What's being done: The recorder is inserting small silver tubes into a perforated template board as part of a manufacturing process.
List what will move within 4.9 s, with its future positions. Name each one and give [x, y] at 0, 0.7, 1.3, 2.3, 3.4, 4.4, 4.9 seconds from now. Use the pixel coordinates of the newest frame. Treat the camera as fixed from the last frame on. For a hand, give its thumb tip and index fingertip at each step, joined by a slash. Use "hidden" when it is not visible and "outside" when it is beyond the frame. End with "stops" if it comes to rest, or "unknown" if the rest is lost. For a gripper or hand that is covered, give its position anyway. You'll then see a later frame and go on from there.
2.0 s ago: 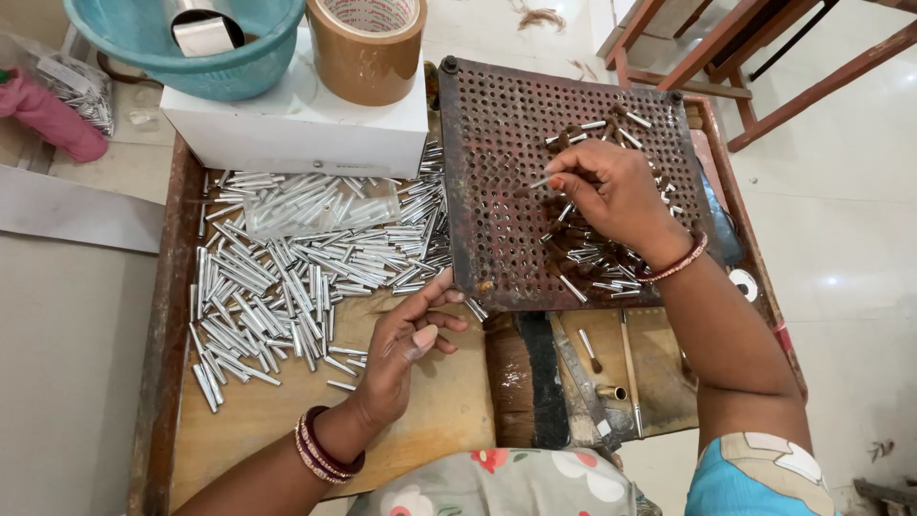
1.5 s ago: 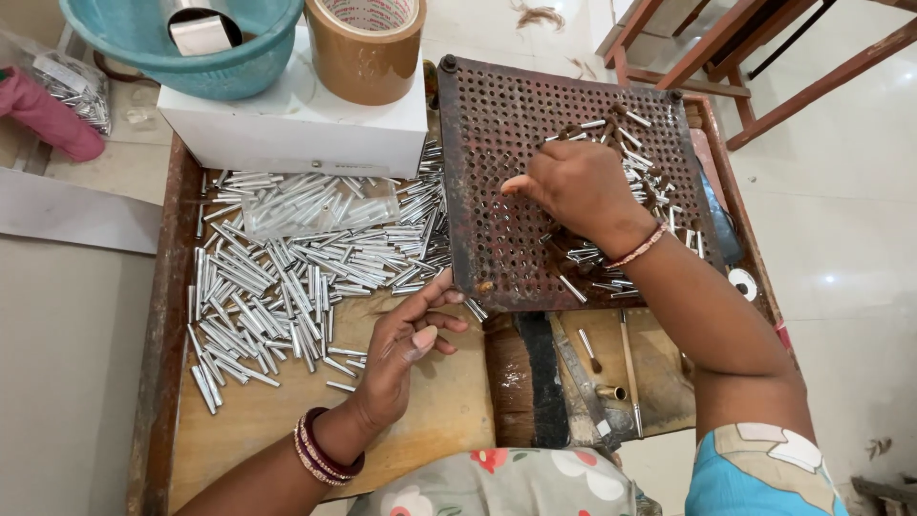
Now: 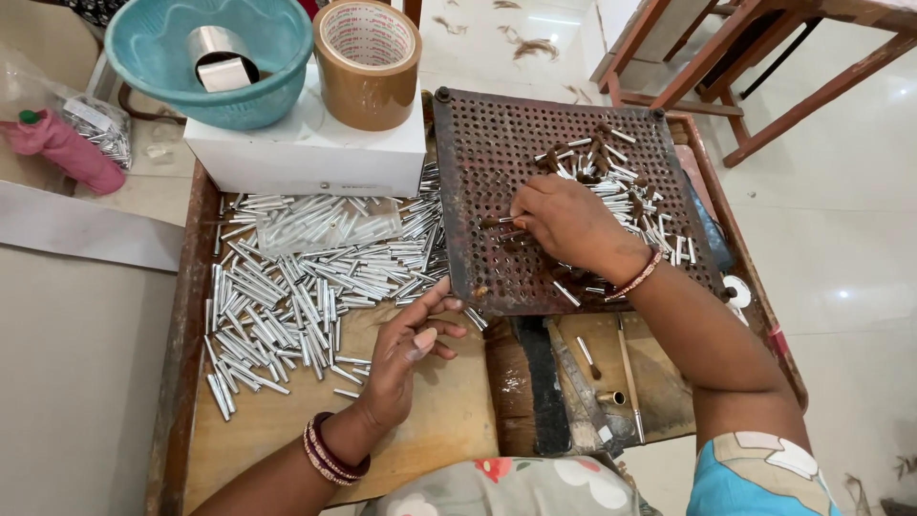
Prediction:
silver tube with brown bristles: [565, 292] [565, 292] [565, 292] [565, 292] [565, 292] [565, 292] [544, 260]
right hand: [518, 223]/[522, 214] [500, 187]/[512, 182] [504, 238]/[487, 213] [522, 194]/[532, 192] [535, 195]/[541, 189] [584, 287]/[587, 254] [556, 270]/[562, 248]

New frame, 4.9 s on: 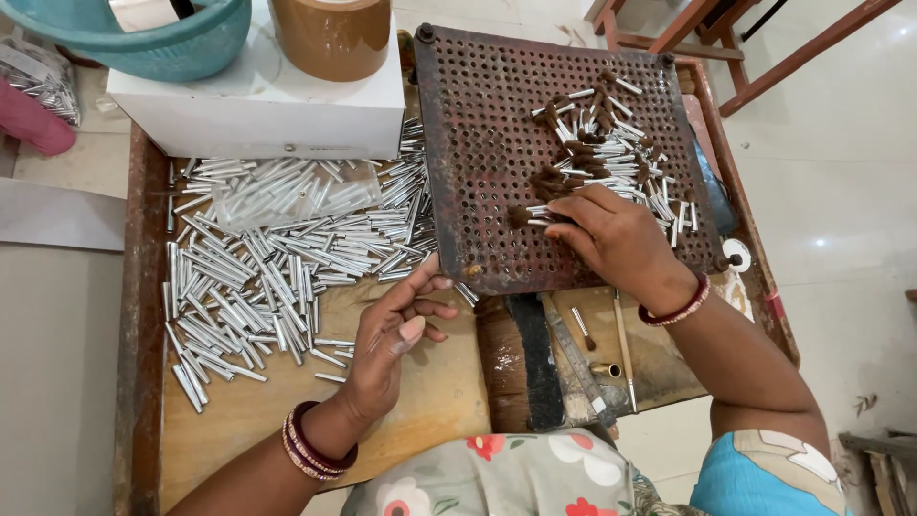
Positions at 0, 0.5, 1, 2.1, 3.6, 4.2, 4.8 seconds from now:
silver tube with brown bristles: [537, 222] [520, 224] [505, 245] hidden hidden hidden hidden
silver tube with brown bristles: hidden hidden hidden hidden [559, 239] [509, 264] hidden
right hand: [550, 232]/[556, 208] [539, 226]/[542, 214] [521, 248]/[518, 231] [522, 259]/[528, 248] [571, 247]/[574, 236] [518, 265]/[534, 250] [622, 273]/[622, 259]

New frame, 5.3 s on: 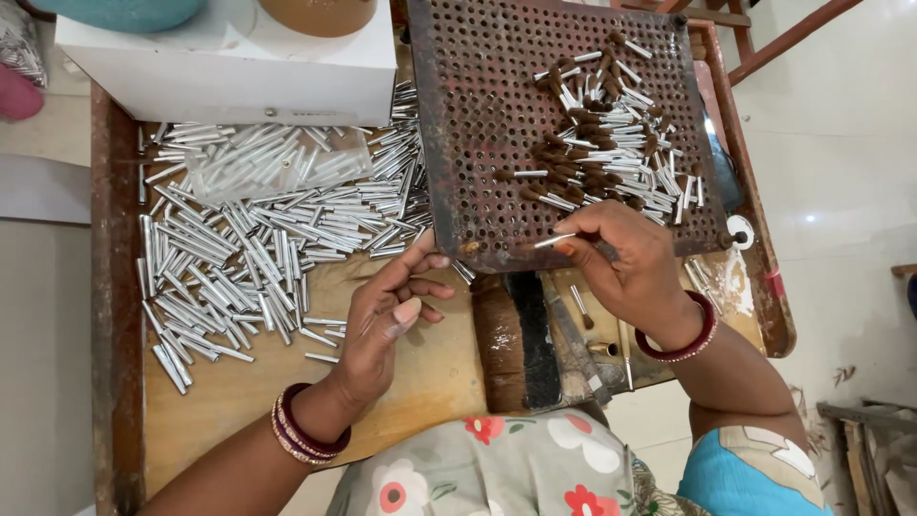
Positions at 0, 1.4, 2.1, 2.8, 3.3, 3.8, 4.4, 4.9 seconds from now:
silver tube with brown bristles: hidden [571, 237] [530, 248] hidden hidden hidden hidden hidden
silver tube with brown bristles: [552, 202] [552, 202] [552, 202] [541, 202] [563, 240] hidden hidden hidden
right hand: [561, 241]/[567, 227] [587, 239]/[593, 230] [535, 241]/[564, 226] [557, 209]/[561, 199] [577, 243]/[584, 230] [532, 237]/[562, 229] [572, 202]/[578, 196] [582, 207]/[589, 201]

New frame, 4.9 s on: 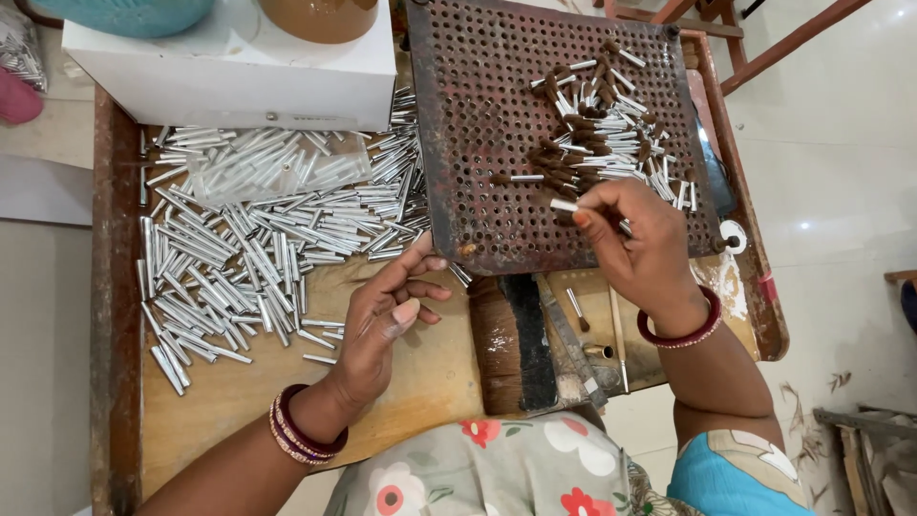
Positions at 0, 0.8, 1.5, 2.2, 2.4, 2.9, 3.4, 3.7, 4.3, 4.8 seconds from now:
silver tube with brown bristles: [523, 178] [523, 178] [546, 226] hidden hidden hidden hidden hidden hidden hidden
silver tube with brown bristles: hidden hidden hidden hidden [593, 222] [576, 216] [522, 235] hidden hidden hidden
silver tube with brown bristles: hidden hidden hidden hidden hidden hidden hidden hidden [581, 218] [537, 227]
right hand: [579, 209]/[586, 204] [513, 220]/[548, 212] [558, 226]/[565, 214] [555, 211]/[576, 198] [609, 228]/[614, 214] [586, 221]/[592, 212] [534, 231]/[546, 219] [495, 233]/[529, 206] [595, 228]/[601, 215] [549, 225]/[551, 215]

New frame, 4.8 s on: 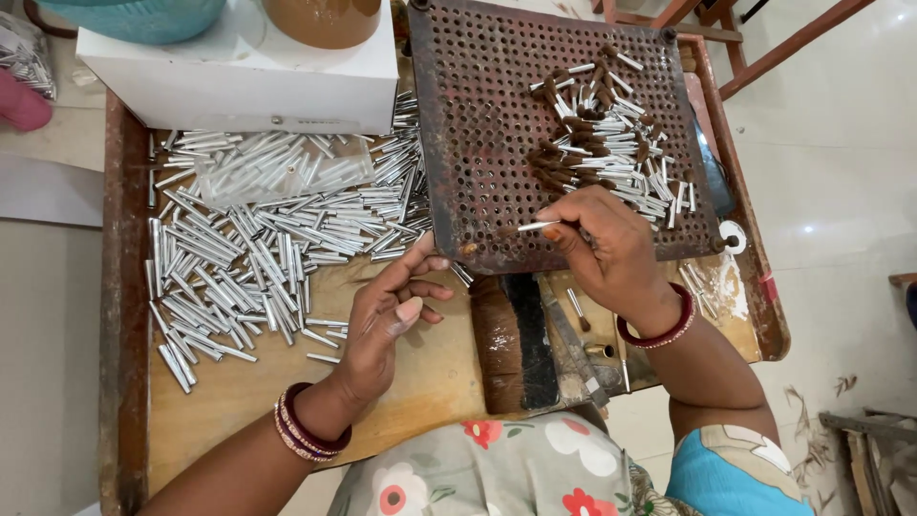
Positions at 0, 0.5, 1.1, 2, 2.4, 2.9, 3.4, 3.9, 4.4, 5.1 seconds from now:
silver tube with brown bristles: hidden hidden [583, 207] [540, 217] hidden hidden hidden hidden hidden hidden
silver tube with brown bristles: hidden hidden hidden hidden hidden hidden hidden hidden [554, 180] [547, 224]
right hand: [546, 225]/[548, 215] [488, 237]/[519, 214] [594, 212]/[598, 199] [548, 223]/[558, 210] [525, 218]/[560, 209] [510, 206]/[545, 208] [499, 220]/[524, 213] [596, 221]/[596, 213] [558, 184]/[561, 178] [560, 222]/[566, 212]

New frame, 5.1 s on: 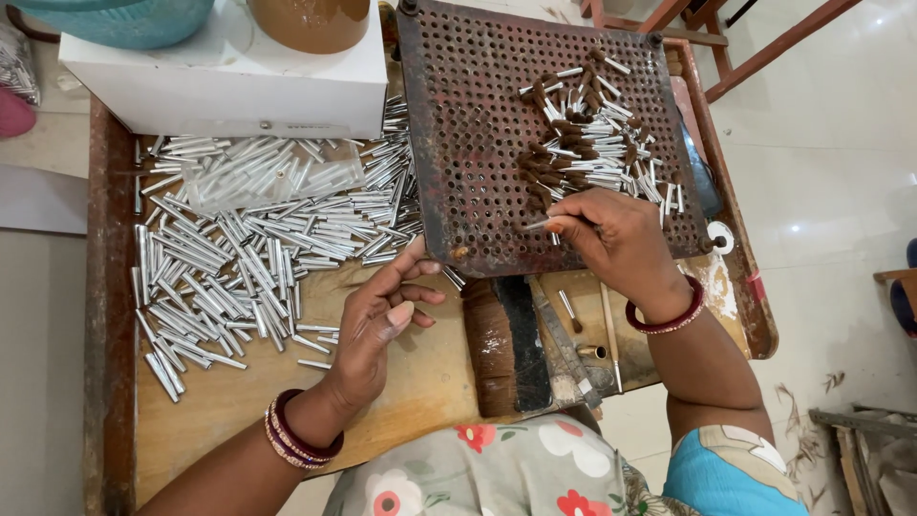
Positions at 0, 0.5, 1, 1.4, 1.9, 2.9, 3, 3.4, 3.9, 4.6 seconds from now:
silver tube with brown bristles: [555, 236] [555, 236] [550, 206] [534, 209] hidden hidden hidden hidden hidden hidden
right hand: [549, 224]/[555, 213] [547, 218]/[570, 214] [565, 202]/[568, 197] [546, 206]/[555, 197] [539, 194]/[561, 190] [538, 192]/[549, 185] [535, 192]/[547, 186] [489, 190]/[538, 185] [539, 216]/[548, 205] [554, 175]/[554, 166]

